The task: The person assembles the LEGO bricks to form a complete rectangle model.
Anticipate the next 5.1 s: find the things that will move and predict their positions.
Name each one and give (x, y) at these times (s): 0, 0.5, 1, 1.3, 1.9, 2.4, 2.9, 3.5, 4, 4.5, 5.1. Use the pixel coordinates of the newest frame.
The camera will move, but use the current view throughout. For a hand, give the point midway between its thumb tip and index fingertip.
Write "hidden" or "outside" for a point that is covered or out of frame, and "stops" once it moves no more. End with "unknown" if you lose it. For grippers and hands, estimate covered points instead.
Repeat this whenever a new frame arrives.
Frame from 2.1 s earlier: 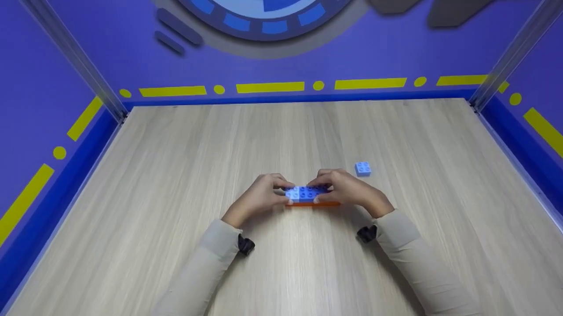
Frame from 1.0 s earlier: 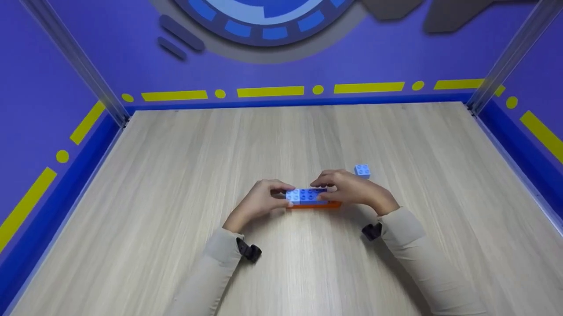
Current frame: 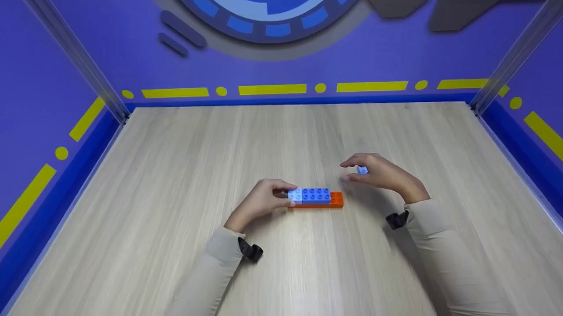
small light blue square brick: (362, 169) (362, 169) (362, 169) (365, 171) (364, 171) (364, 172) (363, 173) (363, 174) (360, 175) (358, 175) (352, 177)
right hand: (347, 177) (357, 174) (365, 172) (369, 172) (368, 174) (368, 175) (367, 177) (367, 177) (366, 178) (362, 178) (356, 179)

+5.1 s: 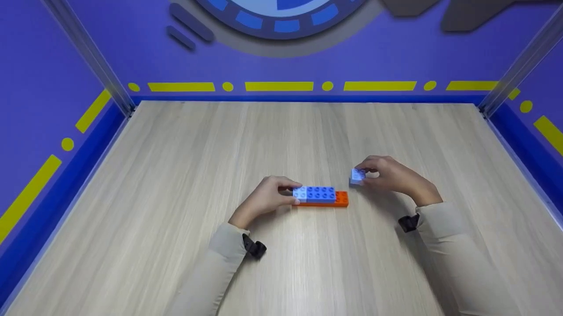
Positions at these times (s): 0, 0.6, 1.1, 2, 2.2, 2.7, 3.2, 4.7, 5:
small light blue square brick: (357, 176) (353, 179) (349, 182) (345, 190) (344, 191) stops
right hand: (361, 179) (356, 183) (353, 187) (349, 194) (348, 195) stops

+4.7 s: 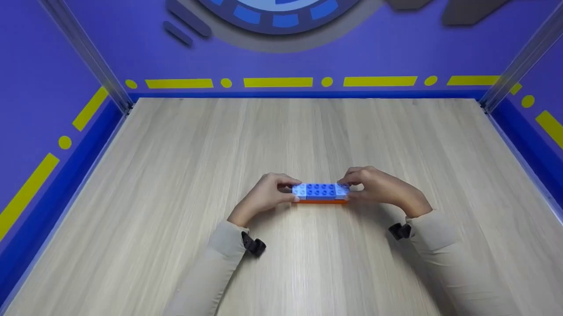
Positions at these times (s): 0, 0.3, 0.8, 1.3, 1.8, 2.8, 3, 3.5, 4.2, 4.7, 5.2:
small light blue square brick: (342, 190) (341, 190) (341, 190) (341, 190) (341, 191) (342, 191) (342, 191) (342, 185) (339, 169) (337, 162) (336, 159)
orange and blue brick assembly: (320, 194) (320, 194) (320, 194) (320, 194) (320, 194) (320, 194) (320, 194) (320, 188) (318, 173) (317, 167) (317, 164)
right hand: (345, 195) (345, 195) (344, 194) (345, 194) (345, 196) (344, 197) (345, 196) (345, 190) (345, 172) (343, 163) (342, 159)

